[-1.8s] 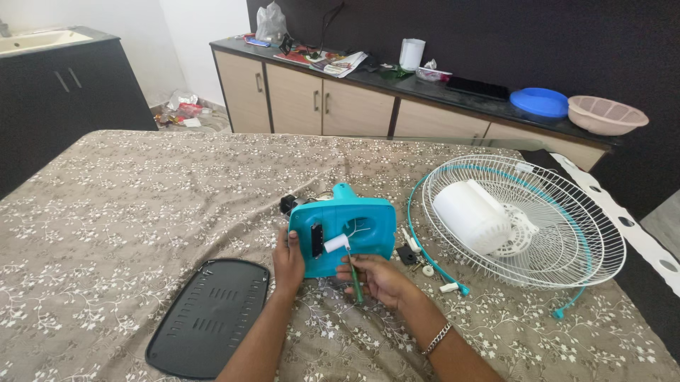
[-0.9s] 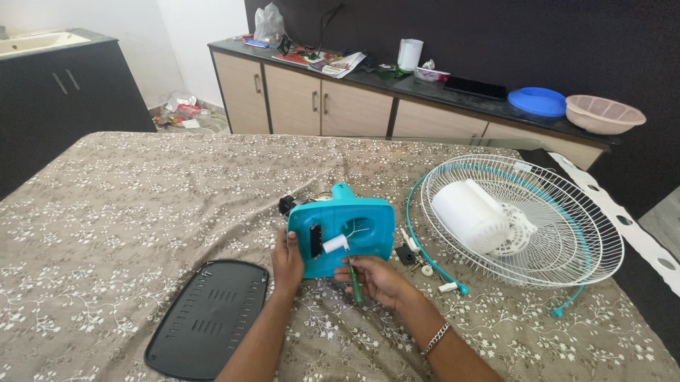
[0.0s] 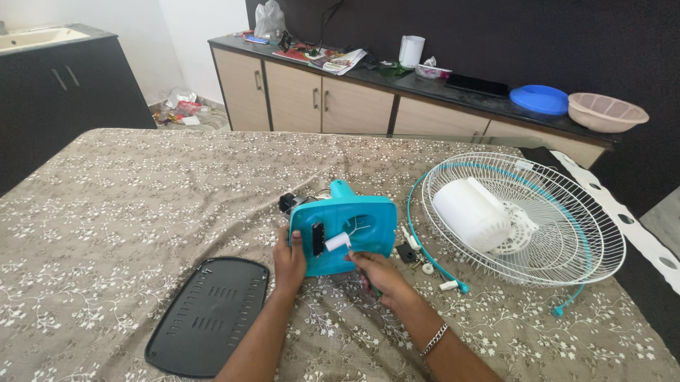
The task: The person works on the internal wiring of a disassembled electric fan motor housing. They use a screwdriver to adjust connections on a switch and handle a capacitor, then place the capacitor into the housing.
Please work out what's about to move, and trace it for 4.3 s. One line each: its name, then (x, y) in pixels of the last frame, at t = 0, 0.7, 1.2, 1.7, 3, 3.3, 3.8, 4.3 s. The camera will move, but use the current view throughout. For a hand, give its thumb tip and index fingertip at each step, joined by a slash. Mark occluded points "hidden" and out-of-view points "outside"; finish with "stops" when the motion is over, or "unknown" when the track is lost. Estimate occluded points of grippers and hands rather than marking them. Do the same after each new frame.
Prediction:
green-handled screwdriver: (360, 271) (363, 256) (367, 254) stops
left hand: (297, 230)/(299, 228) (301, 231)/(301, 228) (302, 230)/(297, 223) (351, 258)/(354, 247) (348, 257)/(355, 242) (348, 257)/(354, 243) (348, 258)/(351, 244) (348, 257)/(348, 248)
right hand: (352, 255)/(348, 262) (349, 249)/(356, 257) (346, 255)/(351, 257) (359, 249)/(353, 254) (358, 250)/(353, 245) stops

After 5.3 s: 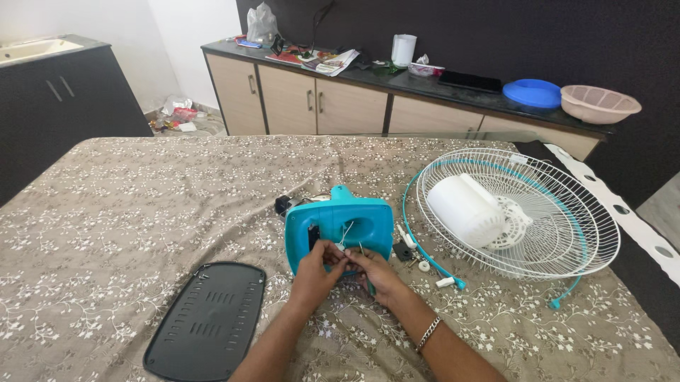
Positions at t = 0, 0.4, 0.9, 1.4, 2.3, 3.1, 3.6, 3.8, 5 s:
teal fan base with motor: (339, 232) (339, 232) (339, 232) (339, 232) (339, 232) (342, 235) (347, 234) (345, 234) (332, 219)
green-handled screwdriver: (367, 274) (367, 274) (366, 273) (361, 256) (359, 257) (380, 251) hidden hidden (340, 283)
white cylindrical capacitor: (339, 247) (340, 248) (340, 251) (330, 266) (325, 265) (364, 262) (345, 258) stops
left hand: (344, 261)/(335, 251) (345, 261)/(335, 251) (344, 262)/(334, 250) (342, 271)/(340, 253) (248, 290)/(253, 271) (303, 236)/(278, 219) (317, 242)/(311, 236) (314, 245)/(310, 237) (284, 232)/(319, 232)
right hand: (350, 252)/(345, 254) (348, 252)/(345, 256) (349, 253)/(348, 258) (347, 258)/(342, 259) (345, 257)/(342, 255) (377, 244)/(375, 236) (343, 260)/(335, 244) (340, 266)/(332, 246) (336, 268)/(319, 275)

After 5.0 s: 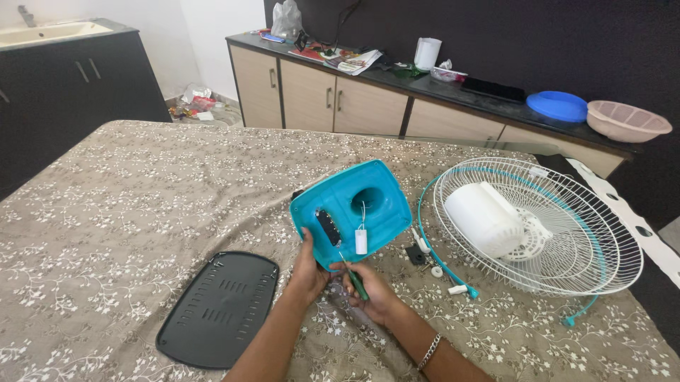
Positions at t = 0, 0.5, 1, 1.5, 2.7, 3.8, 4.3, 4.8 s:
teal fan base with motor: (351, 214) (361, 224) (360, 225) (360, 225) (367, 229) stops
left hand: (302, 224)/(336, 227) (313, 230)/(331, 236) (311, 231)/(327, 231) (311, 231)/(327, 230) (328, 238)/(327, 228) stops
right hand: (351, 263)/(333, 269) (353, 265)/(333, 264) (352, 265)/(333, 268) (352, 264)/(337, 270) (349, 271)/(348, 277) (347, 266)/(335, 272) (351, 264)/(337, 272) (344, 269)/(343, 269)

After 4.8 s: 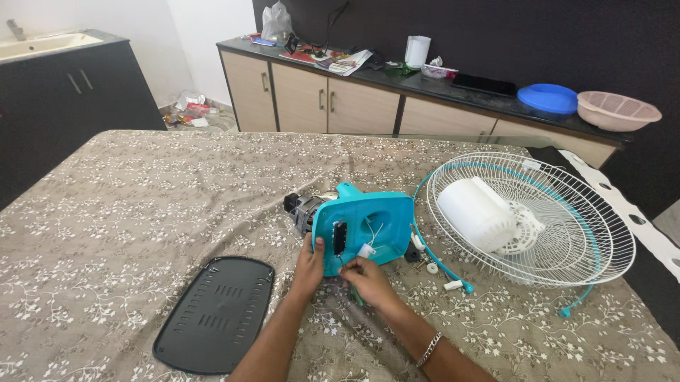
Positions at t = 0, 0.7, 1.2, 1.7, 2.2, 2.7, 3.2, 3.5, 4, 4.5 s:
green-handled screwdriver: (352, 285) (351, 270) (345, 262) (348, 260) (353, 264) (349, 287) (346, 290) (349, 289) (346, 267) (343, 263)
left hand: (319, 237)/(326, 237) (314, 236)/(317, 232) (315, 240)/(315, 234) (326, 240)/(305, 224) (334, 247)/(321, 232) (335, 248)/(320, 233) (336, 247)/(320, 232) (336, 247)/(322, 232) stops
right hand: (340, 270)/(340, 270) (335, 268)/(352, 271) (334, 260)/(341, 266) (332, 264)/(340, 261) (357, 248)/(345, 257) (343, 265)/(331, 270) (343, 267)/(332, 269) (338, 267)/(336, 265) (333, 266)/(343, 269) (334, 262)/(341, 261)

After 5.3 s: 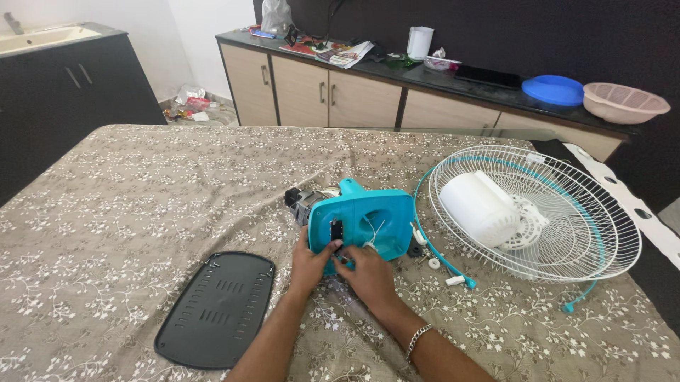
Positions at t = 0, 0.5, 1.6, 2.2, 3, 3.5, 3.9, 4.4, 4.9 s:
green-handled screwdriver: (345, 261) (345, 261) (342, 262) (343, 261) (342, 262) (352, 255) (357, 255) stops
left hand: (339, 242)/(325, 229) (339, 242)/(325, 229) (339, 241)/(325, 231) (339, 242)/(326, 232) (339, 242)/(326, 232) (337, 243)/(299, 221) (340, 243)/(322, 234) (341, 244)/(329, 237) (341, 246)/(327, 240)
right hand: (335, 261)/(344, 256) (334, 263)/(345, 257) (338, 268)/(337, 260) (335, 264)/(339, 254) (335, 269)/(339, 254) (340, 252)/(347, 250) (346, 250)/(346, 243) stops

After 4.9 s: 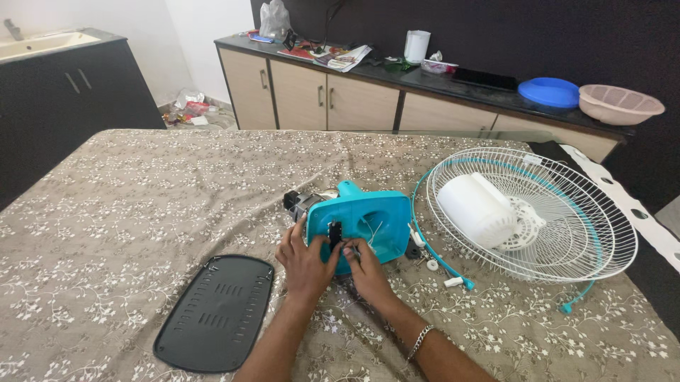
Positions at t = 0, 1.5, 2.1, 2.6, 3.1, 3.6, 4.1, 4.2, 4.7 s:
green-handled screwdriver: (355, 253) (358, 255) (362, 255) (367, 254) (368, 252) (375, 247) (431, 267) (439, 275) (443, 292)
black push-button switch block: (335, 235) (344, 244) (348, 256) (351, 255) (352, 254) (359, 250) (418, 269) (432, 282) hidden
left hand: (339, 248)/(325, 242) (346, 259)/(340, 258) (343, 259)/(344, 254) (289, 253)/(289, 248) (261, 277)/(260, 270) (261, 250)/(259, 240) (312, 234)/(297, 226) (319, 233)/(303, 226) (330, 249)/(320, 238)
right hand: (346, 248)/(346, 248) (347, 251)/(344, 254) (348, 257)/(346, 254) (351, 254)/(353, 253) (351, 257)/(356, 253) (361, 253)/(365, 233) (417, 279)/(426, 252) (431, 290)/(437, 268) (446, 302)/(446, 290)

